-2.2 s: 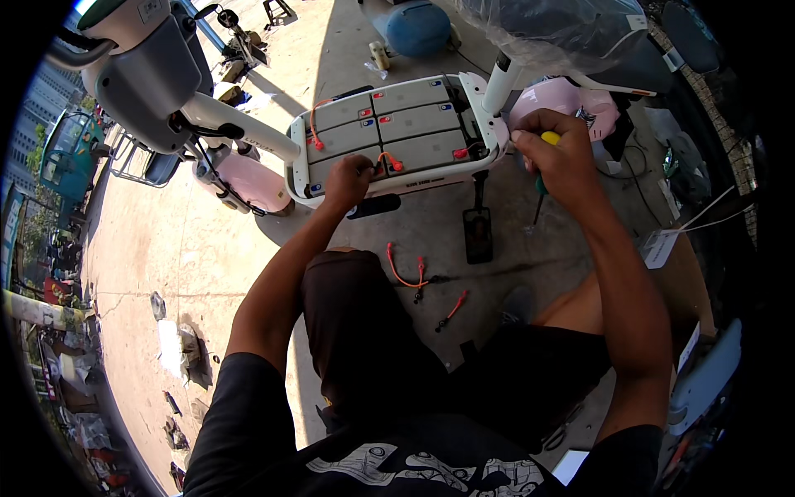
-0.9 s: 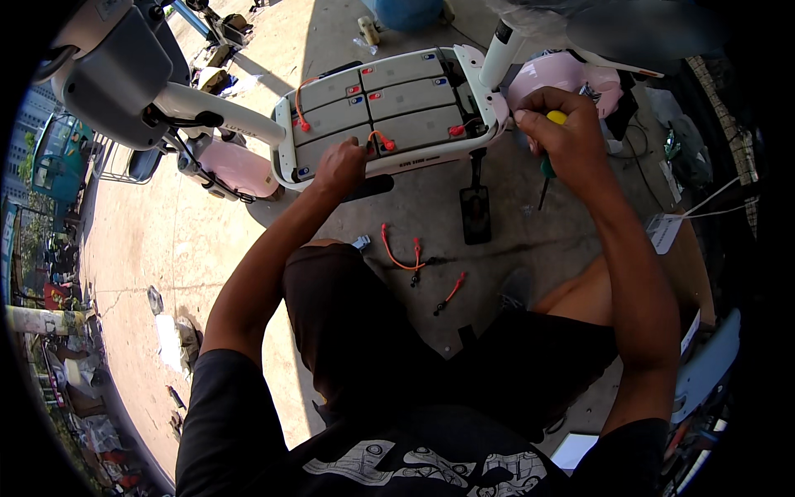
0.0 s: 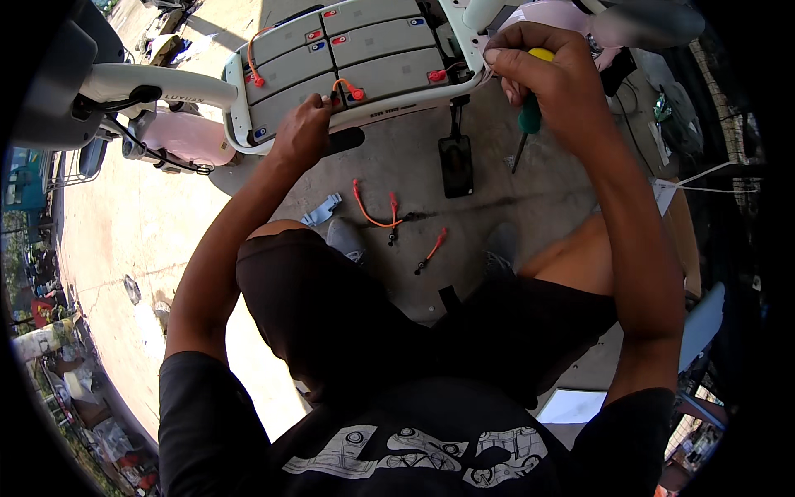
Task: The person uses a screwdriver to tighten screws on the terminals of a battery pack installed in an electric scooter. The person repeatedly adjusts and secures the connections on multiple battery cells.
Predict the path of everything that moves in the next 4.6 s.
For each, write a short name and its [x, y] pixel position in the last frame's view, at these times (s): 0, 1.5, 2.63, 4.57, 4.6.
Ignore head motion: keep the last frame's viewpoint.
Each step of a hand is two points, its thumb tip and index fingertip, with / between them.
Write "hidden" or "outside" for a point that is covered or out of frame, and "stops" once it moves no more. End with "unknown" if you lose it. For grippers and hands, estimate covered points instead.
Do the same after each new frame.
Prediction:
green and yellow screwdriver: [530, 114] [554, 122] [539, 121] [542, 101] [542, 100]
long orange battery jumper cable: [250, 48] [250, 48] [250, 48] [242, 88] [242, 88]
left hand: [328, 112]/[332, 104] [309, 138]/[313, 111] [350, 232]/[350, 227] [274, 125]/[271, 119] [274, 127]/[271, 121]
right hand: [492, 54]/[489, 62] [517, 63]/[512, 63] [505, 71]/[504, 77] [502, 89]/[505, 90] [502, 88]/[505, 90]

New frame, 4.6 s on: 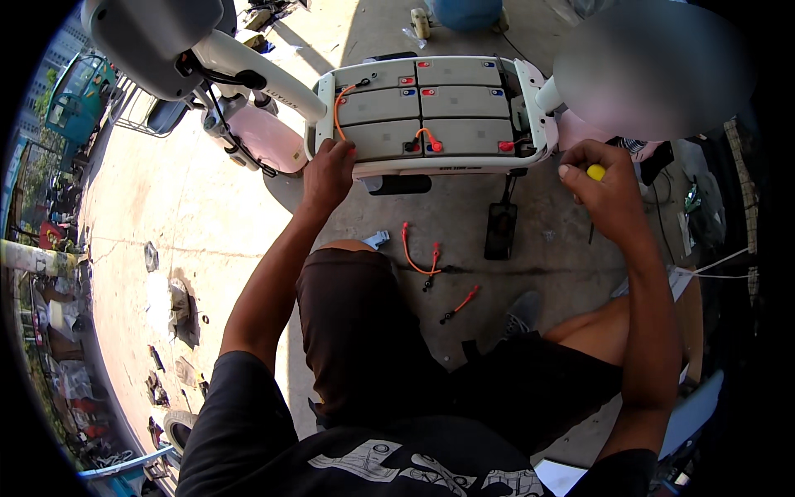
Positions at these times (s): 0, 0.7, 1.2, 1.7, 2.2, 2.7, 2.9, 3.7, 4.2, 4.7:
green and yellow screwdriver: [594, 186] [591, 182] [593, 182] [592, 182] [591, 182] [595, 186] [594, 184] [598, 207] [601, 201] [593, 202]
long orange battery jumper cable: [337, 108] [336, 117] [348, 101] [371, 79] [361, 127] [375, 121] stops
left hand: [353, 153]/[351, 147] [358, 159]/[343, 151] [334, 146]/[331, 148] [305, 101]/[308, 92] [345, 86]/[352, 83] [348, 86]/[349, 80] [349, 86]/[346, 78] [327, 253]/[328, 250] [316, 306]/[313, 303] [318, 286]/[319, 293]
right hand: [565, 171]/[567, 172] [561, 171]/[563, 172] [563, 172]/[563, 173] [562, 174]/[563, 174] [561, 172]/[567, 174] [567, 180]/[570, 180] [564, 179]/[567, 178] [574, 168]/[575, 168] [583, 157]/[584, 156] [569, 160]/[572, 162]

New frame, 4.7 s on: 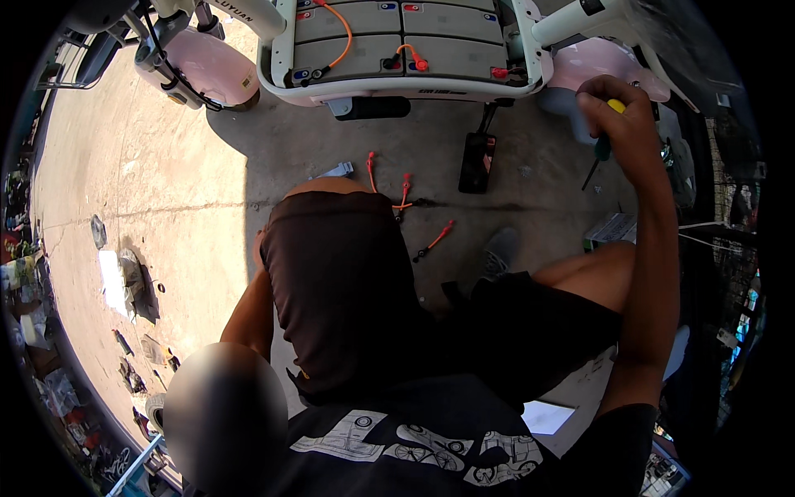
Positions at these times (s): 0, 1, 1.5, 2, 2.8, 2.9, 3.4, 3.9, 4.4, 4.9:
green and yellow screwdriver: [602, 147] [577, 122] [544, 75] [534, 70] [517, 71] [513, 69] [511, 71] [502, 60] [448, 46] [337, 26]
long orange battery jumper cable: [349, 34] [349, 34] [349, 34] [349, 34] [349, 34] [349, 34] [349, 34] [349, 34] [349, 34] [343, 54]
small metal screw: hidden hidden [362, 122] [371, 124] [367, 128] [365, 127] [364, 127] [353, 121] [334, 118] hidden
left hand: [274, 230]/[275, 238] [303, 162]/[299, 157] [362, 125]/[358, 117] [373, 133]/[368, 121] [369, 134]/[365, 127] [365, 132]/[361, 127] [361, 132]/[360, 129] [351, 125]/[351, 123] [332, 121]/[334, 114] [309, 99]/[311, 89]
right hand: [583, 99]/[581, 101] [585, 39]/[578, 44] outside/[598, 2] [602, 9]/[592, 18] [583, 7]/[570, 11] [578, 3]/[567, 10] [576, 1]/[565, 7] outside outside outside

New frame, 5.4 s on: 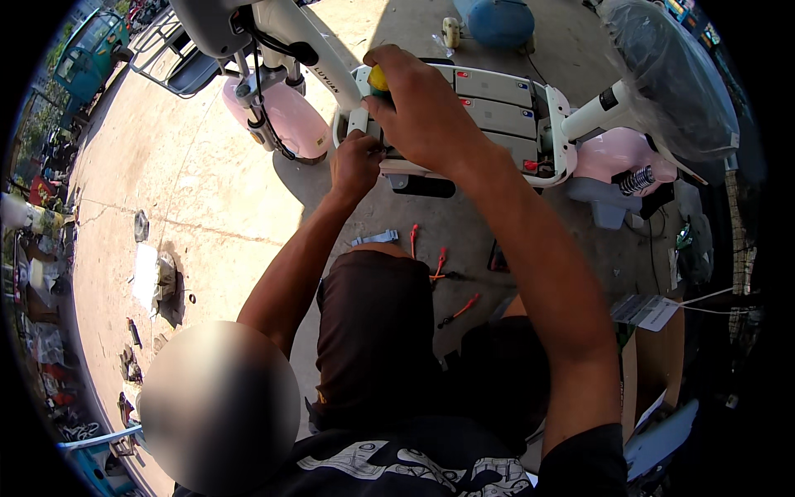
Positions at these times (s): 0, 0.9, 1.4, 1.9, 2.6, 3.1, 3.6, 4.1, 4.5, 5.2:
green and yellow screwdriver: [379, 87] [381, 92] [371, 92] [349, 95] [338, 90] [348, 90] [354, 112] [361, 110] [366, 107] hidden
long orange battery jumper cable: hidden hidden hidden hidden hidden hidden [389, 137] [389, 137] [401, 128] [402, 116]
left hand: [380, 153]/[378, 148] [382, 155]/[381, 146] [376, 152]/[373, 142] [372, 150]/[369, 138] [354, 124]/[354, 122] [364, 123]/[361, 122] [368, 124]/[365, 119] [358, 136]/[360, 119] [375, 147]/[371, 133] [376, 142]/[370, 136]
right hand: [369, 98]/[376, 65] [373, 102]/[377, 73] [366, 103]/[367, 74] [341, 109]/[333, 69] [335, 104]/[319, 63] [343, 95]/[330, 64] [340, 91]/[324, 62] [341, 93]/[330, 56] [349, 88]/[340, 46] [342, 60]/[331, 27]

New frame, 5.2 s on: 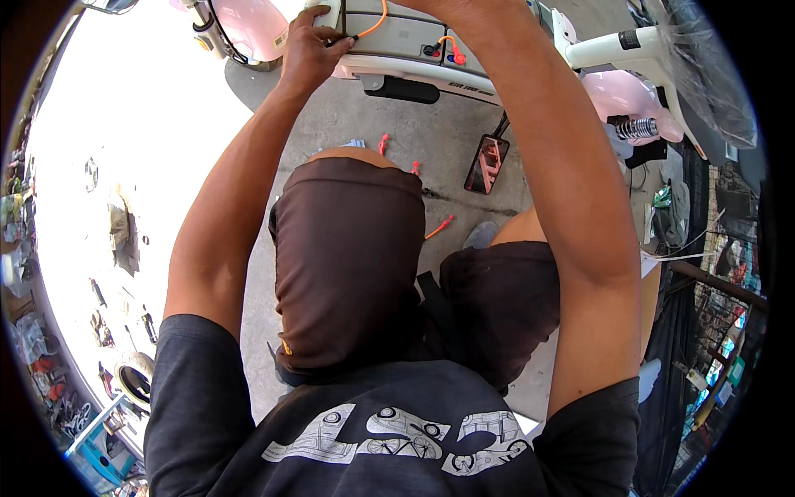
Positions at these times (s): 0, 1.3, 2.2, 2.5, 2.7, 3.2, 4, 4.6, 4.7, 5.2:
left hand: [348, 40]/[341, 34] [348, 42]/[341, 35] [351, 54]/[345, 47] [350, 56]/[341, 50] [350, 56]/[342, 49] [353, 52]/[348, 50] stops

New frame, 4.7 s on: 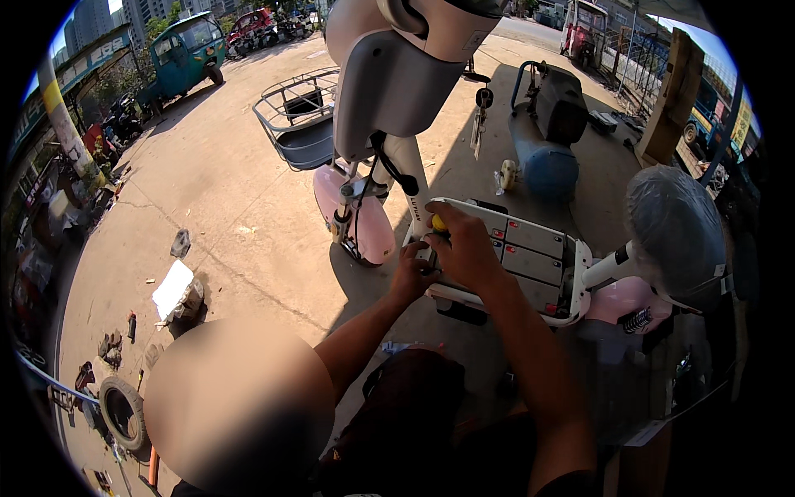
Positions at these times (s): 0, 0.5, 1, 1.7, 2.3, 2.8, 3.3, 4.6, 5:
green and yellow screwdriver: [437, 232] [437, 229] [434, 244] [438, 241] [426, 261] [430, 268] [431, 270] [422, 209] [432, 207]
right hand: [432, 238]/[431, 209] [426, 234]/[433, 205] [425, 220]/[429, 205] [427, 204]/[421, 202] [417, 181]/[411, 186] [426, 175]/[425, 186] [433, 173]/[431, 184] [411, 199]/[408, 197] [417, 194]/[416, 192]

